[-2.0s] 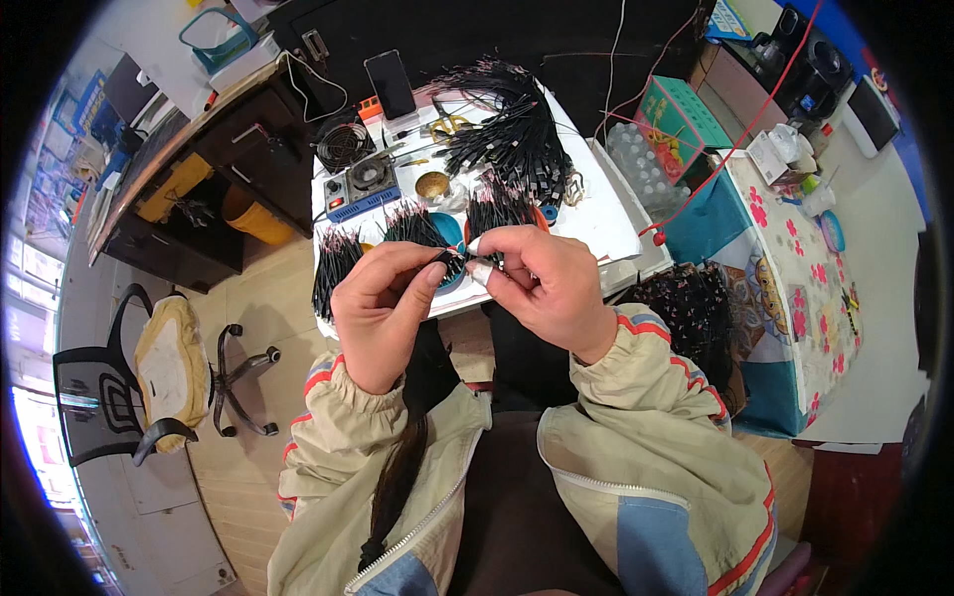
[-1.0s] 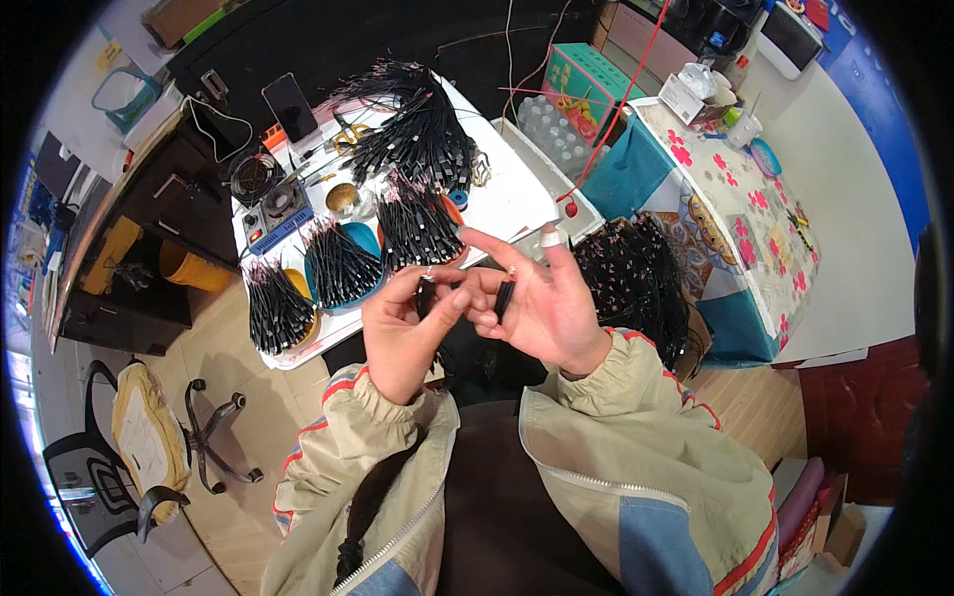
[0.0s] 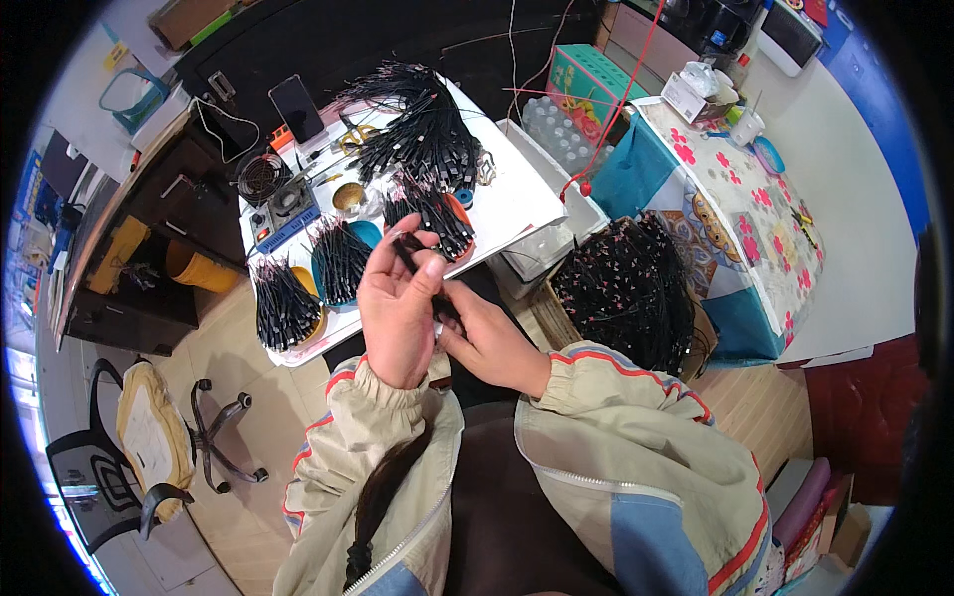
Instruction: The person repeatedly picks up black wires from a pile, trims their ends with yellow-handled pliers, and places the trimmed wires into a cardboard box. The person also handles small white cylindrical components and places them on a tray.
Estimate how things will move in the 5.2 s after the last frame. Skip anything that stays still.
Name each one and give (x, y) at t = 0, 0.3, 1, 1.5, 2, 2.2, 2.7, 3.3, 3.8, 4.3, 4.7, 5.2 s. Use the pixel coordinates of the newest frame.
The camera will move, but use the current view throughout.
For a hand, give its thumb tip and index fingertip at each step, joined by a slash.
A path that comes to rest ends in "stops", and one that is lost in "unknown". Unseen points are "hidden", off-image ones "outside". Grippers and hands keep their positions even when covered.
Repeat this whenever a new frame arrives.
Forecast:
yellow-handled pliers: hidden hidden (804, 220) (804, 220) (804, 220) (804, 220) (804, 220) (796, 198) (786, 175) (488, 408) (452, 358) (442, 349)
black cable with connectors: (425, 283) (393, 257) (433, 280) (414, 290) (477, 322) (550, 300) (592, 268) (582, 260) (481, 283) (348, 394) (350, 387) (368, 370)
black cable with connectors: (441, 305) (412, 282) (434, 310) (422, 317) (422, 286) (513, 274) (569, 264) (560, 264) (450, 277) (318, 373) (334, 389) (362, 386)
left hand: (429, 258)/(410, 221) (385, 248)/(380, 219) (424, 251)/(435, 237) (382, 234)/(416, 239) (462, 273)/(450, 274) (558, 279)/(548, 277) (599, 271)/(591, 274) (590, 256)/(583, 267) (483, 251)/(493, 256) (312, 358)/(338, 373) (340, 381)/(367, 392) (351, 360)/(370, 389)
right hand: (440, 333)/(437, 295) (509, 298)/(499, 288) (458, 319)/(446, 292) (432, 323)/(422, 334) (605, 271)/(598, 265) (756, 255)/(755, 250) (803, 257)/(814, 246) (807, 240)/(811, 236) (794, 217)/(792, 197) (538, 434)/(448, 445) (476, 418)/(406, 377) (462, 403)/(405, 371)

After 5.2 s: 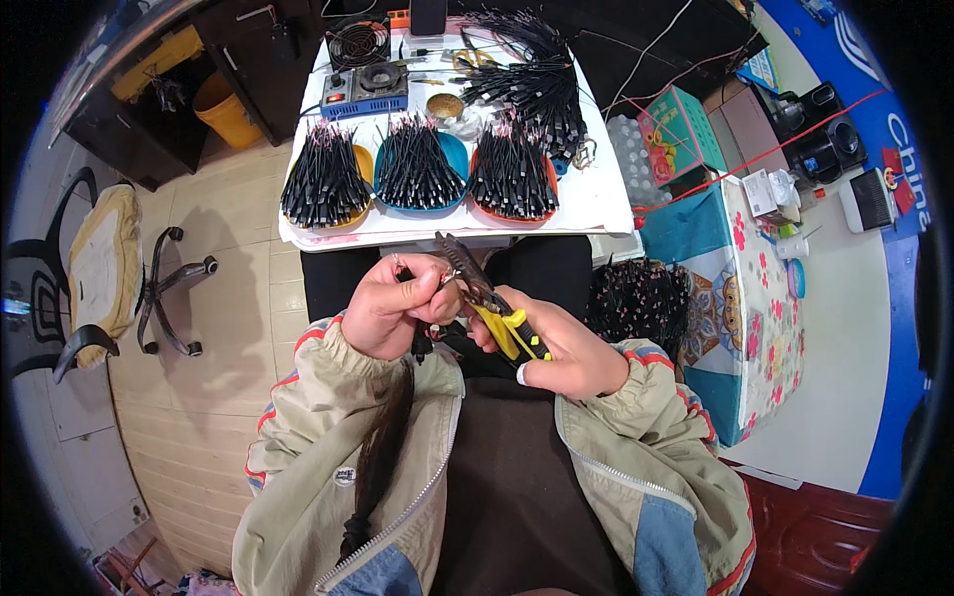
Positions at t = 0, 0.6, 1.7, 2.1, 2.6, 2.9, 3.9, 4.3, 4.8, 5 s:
yellow-handled pliers: (489, 301) (493, 302) (498, 298) (505, 283) (529, 271) (673, 308) (762, 275) (637, 247) (591, 203) (540, 228)
black cable with connectors: (441, 291) (448, 291) (464, 280) (465, 273) (518, 300) (542, 269) (536, 249) (511, 270) (467, 284) (469, 286)
black cable with connectors: (413, 305) (422, 309) (440, 325) (433, 309) (515, 312) (655, 312) (757, 294) stops
left hand: (432, 272)/(427, 312) (449, 264)/(440, 308) (464, 280)/(463, 266) (469, 276)/(471, 261) (536, 260)/(547, 260) (547, 264)/(553, 229) (552, 252)/(547, 244) (512, 241)/(517, 230) (451, 231)/(469, 241) (460, 237)/(480, 251)
right hand: (521, 368)/(473, 309) (518, 366)/(484, 318) (514, 362)/(488, 290) (508, 341)/(492, 291) (525, 298)/(544, 261) (679, 311)/(688, 292) (752, 281)/(765, 276) (636, 258)/(657, 234) (547, 224)/(556, 185) (500, 238)/(511, 190)

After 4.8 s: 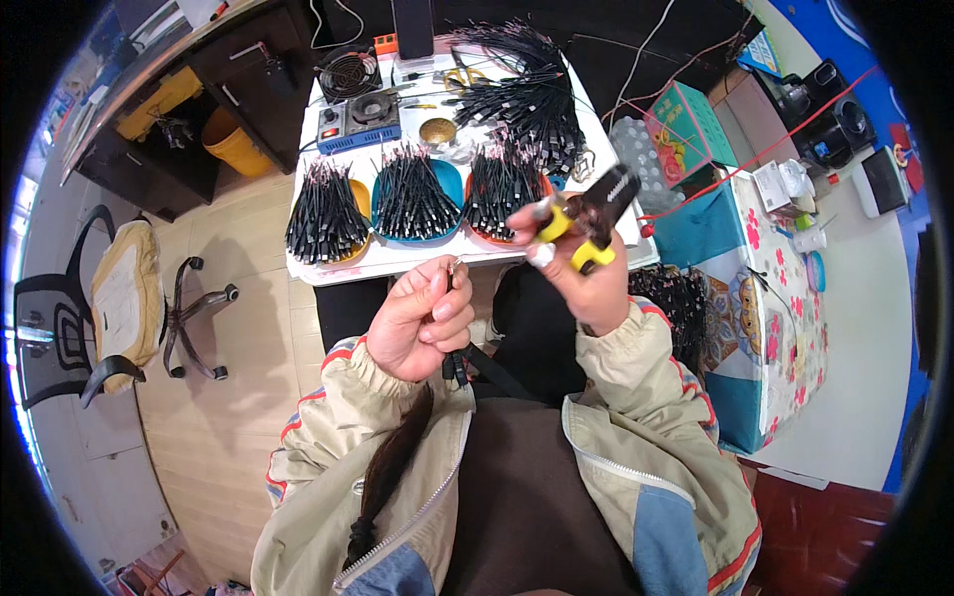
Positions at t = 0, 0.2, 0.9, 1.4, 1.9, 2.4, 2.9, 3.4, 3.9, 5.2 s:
yellow-handled pliers: (587, 221) (528, 254) (515, 211) (531, 205) (529, 226) (526, 235) (528, 236) (527, 237) (528, 237) (508, 250)
black cable with connectors: (452, 320) (454, 322) (445, 268) (460, 261) (425, 126) (423, 138) (420, 140) (342, 117) (352, 115) (399, 218)
left hand: (433, 270)/(451, 278) (443, 275)/(463, 287) (450, 273)/(444, 257) (467, 268)/(463, 250) (433, 124)/(429, 122) (432, 137)/(425, 134) (428, 135)/(422, 135) (352, 110)/(348, 107) (356, 114)/(354, 111) (405, 212)/(410, 194)
right hand: (533, 252)/(540, 210) (480, 274)/(487, 226) (489, 244)/(481, 227) (503, 242)/(495, 221) (517, 254)/(501, 233) (517, 267)/(504, 242) (518, 266)/(505, 243) (517, 270)/(505, 250) (518, 272)/(505, 247) (501, 297)/(486, 252)

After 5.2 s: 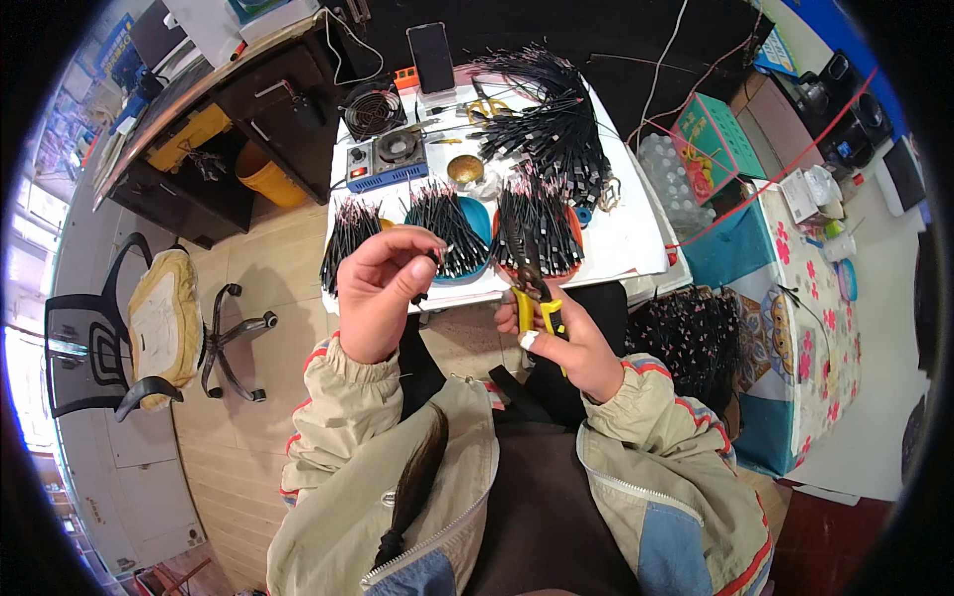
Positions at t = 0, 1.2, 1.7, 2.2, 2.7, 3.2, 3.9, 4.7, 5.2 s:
yellow-handled pliers: (532, 291) (510, 332) (506, 323) (512, 325) (529, 315) (548, 300) (544, 300) (530, 310) (530, 311)
black cable with connectors: (422, 268) (454, 317) (456, 326) (446, 308) (414, 250) (440, 170) (451, 188) (373, 153) (380, 152)
left hand: (427, 263)/(432, 244) (474, 317)/(473, 307) (464, 310)/(468, 300) (472, 307)/(466, 295) (420, 240)/(406, 227) (448, 175)/(446, 169) (454, 182)/(454, 178) (376, 156)/(376, 151) (378, 153)/(381, 150)
right hand: (525, 337)/(511, 293) (507, 375)/(501, 323) (503, 374)/(499, 331) (507, 378)/(497, 328) (523, 355)/(512, 318) (542, 333)/(536, 302) (537, 330)/(534, 301) (526, 341)/(521, 308) (526, 341)/(522, 306)

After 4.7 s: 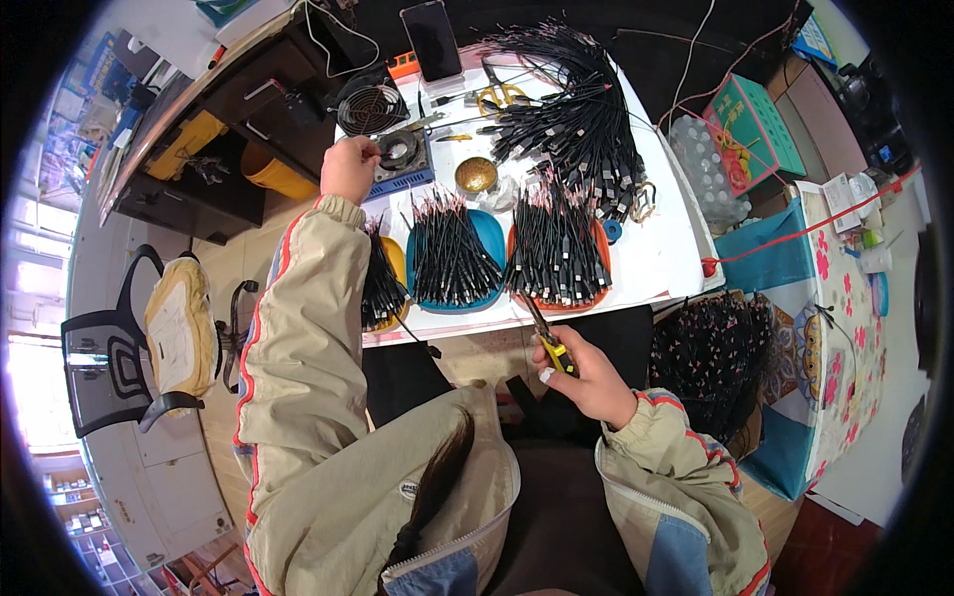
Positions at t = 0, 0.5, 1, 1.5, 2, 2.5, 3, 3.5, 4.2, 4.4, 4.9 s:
yellow-handled pliers: (549, 340) (548, 339) (549, 342) (538, 363) (587, 374) (716, 421) (877, 405) (814, 425) (751, 363) (761, 352) (753, 323)
black cable with connectors: (373, 156) (381, 153) (380, 151) (379, 308) (549, 365) (740, 392) (843, 367) (761, 403) (706, 369) (711, 365) hidden
left hand: (375, 159)/(375, 153) (379, 154)/(383, 151) (380, 153)/(380, 147) (381, 254)/(379, 237) (537, 324)/(545, 292) (773, 372)/(785, 341) (722, 365)/(729, 332) (675, 403)/(684, 401) (649, 402)/(657, 402) (653, 405)/(661, 405) (656, 409)/(666, 411)
right hand: (542, 375)/(539, 336) (543, 373)/(540, 333) (544, 376)/(541, 337) (535, 399)/(531, 361) (556, 424)/(560, 367) (680, 441)/(703, 398) (860, 419)/(879, 398) (799, 443)/(816, 424) (740, 367)/(757, 363) (746, 355)/(764, 350) (743, 337)/(760, 326)

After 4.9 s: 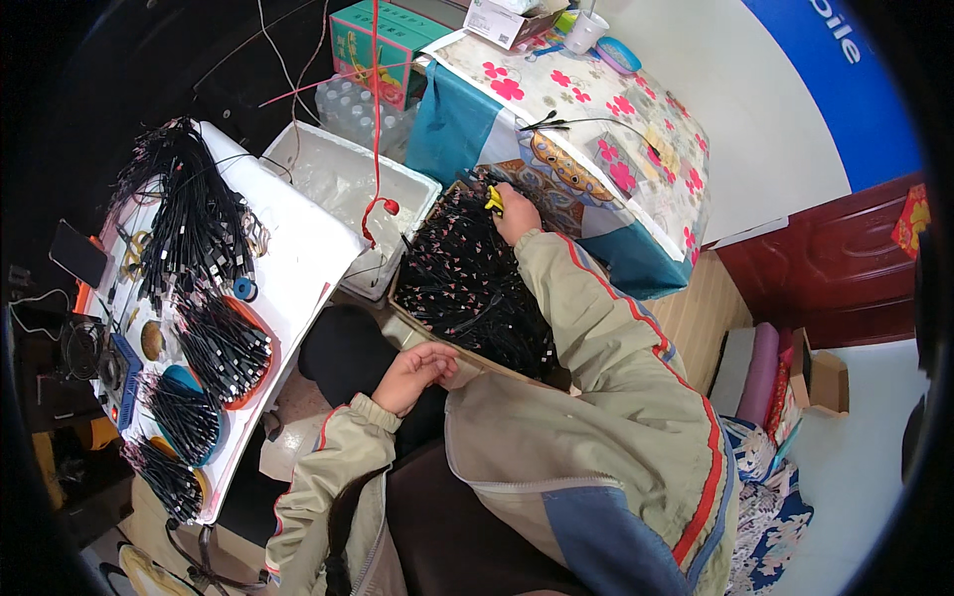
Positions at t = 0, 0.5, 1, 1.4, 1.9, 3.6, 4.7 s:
yellow-handled pliers: (490, 197) (542, 129) (552, 158) (567, 167) (519, 232) (511, 255) (522, 259)
black cable with connectors: (596, 119) (600, 120) (597, 128) (615, 145) hidden hidden hidden
black cable with stripped ends: hidden hidden hidden hidden hidden (167, 193) (124, 95)
left hand: (443, 362)/(456, 355) (449, 363)/(462, 355) (447, 366)/(460, 354) (437, 371)/(451, 360) (383, 370)/(397, 356) (159, 203)/(168, 184) (131, 86)/(128, 92)
right hand: (492, 216)/(499, 193) (559, 143)/(557, 122) (573, 160)/(561, 146) (585, 180)/(579, 157) (514, 228)/(525, 226) (507, 261)/(514, 243) (511, 266)/(527, 244)

